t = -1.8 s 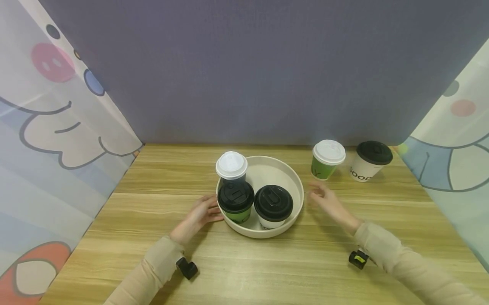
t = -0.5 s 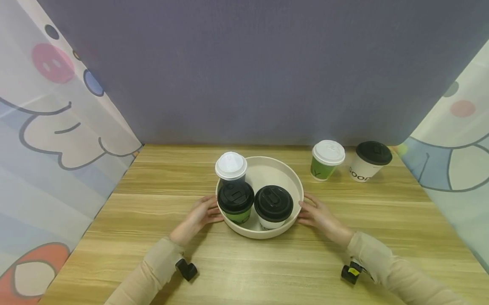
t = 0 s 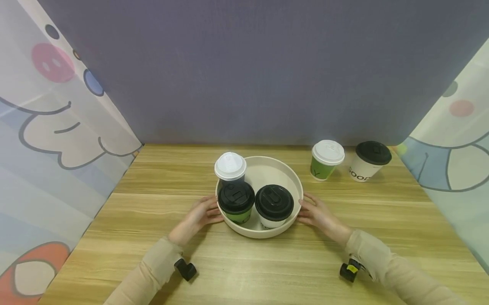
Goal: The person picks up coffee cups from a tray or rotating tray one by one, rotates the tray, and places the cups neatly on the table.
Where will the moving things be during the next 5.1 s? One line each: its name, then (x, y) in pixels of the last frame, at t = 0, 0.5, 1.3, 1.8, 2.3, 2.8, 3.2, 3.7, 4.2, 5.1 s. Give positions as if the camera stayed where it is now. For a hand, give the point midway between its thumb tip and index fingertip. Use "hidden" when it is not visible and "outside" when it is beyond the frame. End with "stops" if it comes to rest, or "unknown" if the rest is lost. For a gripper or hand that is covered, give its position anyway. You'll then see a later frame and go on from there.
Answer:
white lettered cup with black lid: (274, 207) (277, 205) (283, 202) (285, 199) (286, 199) (288, 197) (288, 195) stops
green cup with black lid: (237, 203) (240, 205) (247, 208) (251, 209) (253, 209) (255, 210) (258, 210) stops
dark cup with white lid: (231, 172) (230, 175) (228, 181) (228, 185) (227, 186) (228, 188) (229, 190) stops
left hand: (215, 202) (216, 205) (214, 201) (215, 202) (215, 204) (216, 207) (217, 211) (218, 212) stops
right hand: (304, 199) (305, 195) (304, 188) (301, 184) (300, 182) (305, 181) (315, 176) (309, 169) (296, 177) (287, 188)

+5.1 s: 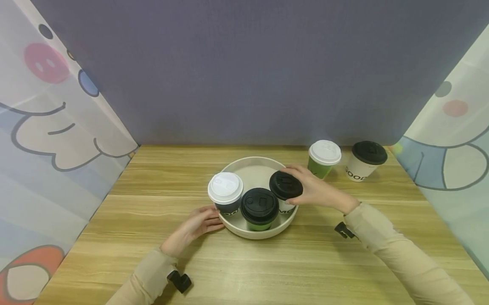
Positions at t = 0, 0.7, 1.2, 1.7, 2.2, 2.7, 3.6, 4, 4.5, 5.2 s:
white lettered cup with black lid: (287, 191) (285, 191) (287, 186) (293, 181) (308, 178) (328, 179) (363, 180) (373, 184) (379, 186) (382, 189)
right hand: (285, 188) (282, 190) (285, 184) (294, 178) (310, 174) (330, 174) (370, 173) (380, 176) (387, 178) (389, 180)

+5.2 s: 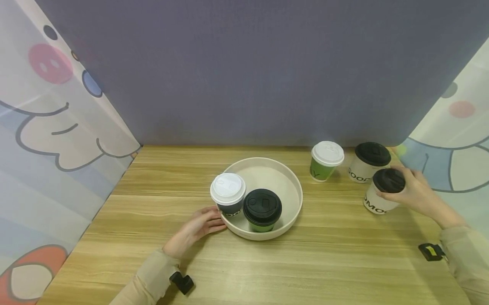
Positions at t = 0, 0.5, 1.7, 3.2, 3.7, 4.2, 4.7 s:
right hand: (393, 181) (394, 183) (399, 176) (349, 180) (329, 186) (314, 192) (308, 196)

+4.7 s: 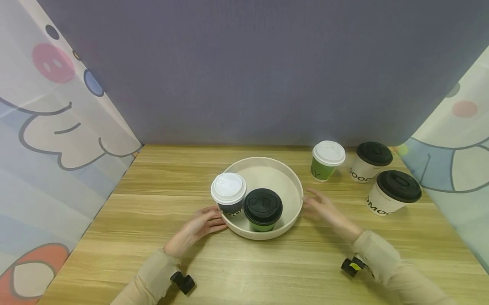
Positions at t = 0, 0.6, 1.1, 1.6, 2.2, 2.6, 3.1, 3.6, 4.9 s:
green cup with black lid: (264, 211) (264, 211) (264, 211) (266, 210) (271, 209) (274, 208) (278, 206) (280, 204) (284, 201)
dark cup with white lid: (230, 195) (230, 195) (230, 195) (230, 197) (233, 201) (235, 203) (238, 206) (240, 208) (245, 209)
right hand: (308, 196) (304, 201) (304, 200) (304, 197) (304, 191) (303, 189) (300, 183) (299, 180) (304, 171)

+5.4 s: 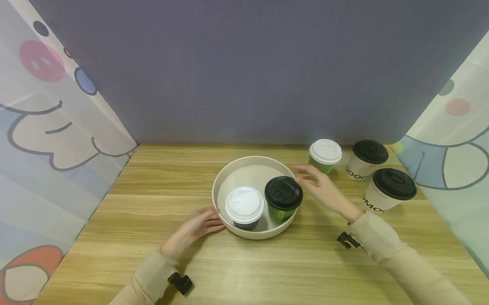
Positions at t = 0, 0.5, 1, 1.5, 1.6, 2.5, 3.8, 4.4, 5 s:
green cup with black lid: (283, 199) (283, 199) (282, 199) (281, 199) (281, 199) (282, 193) (312, 179) (327, 180) (335, 183)
right hand: (296, 174) (283, 188) (278, 194) (274, 197) (274, 198) (276, 193) (309, 176) (326, 176) (337, 178)

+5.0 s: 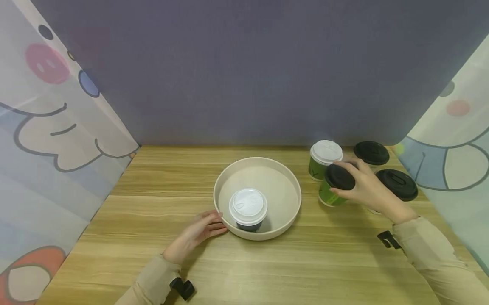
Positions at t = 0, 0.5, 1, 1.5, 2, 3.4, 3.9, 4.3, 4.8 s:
right hand: (338, 179) (339, 182) (337, 182) (335, 181) (334, 180) (317, 187) (307, 192) (307, 193) (305, 198)

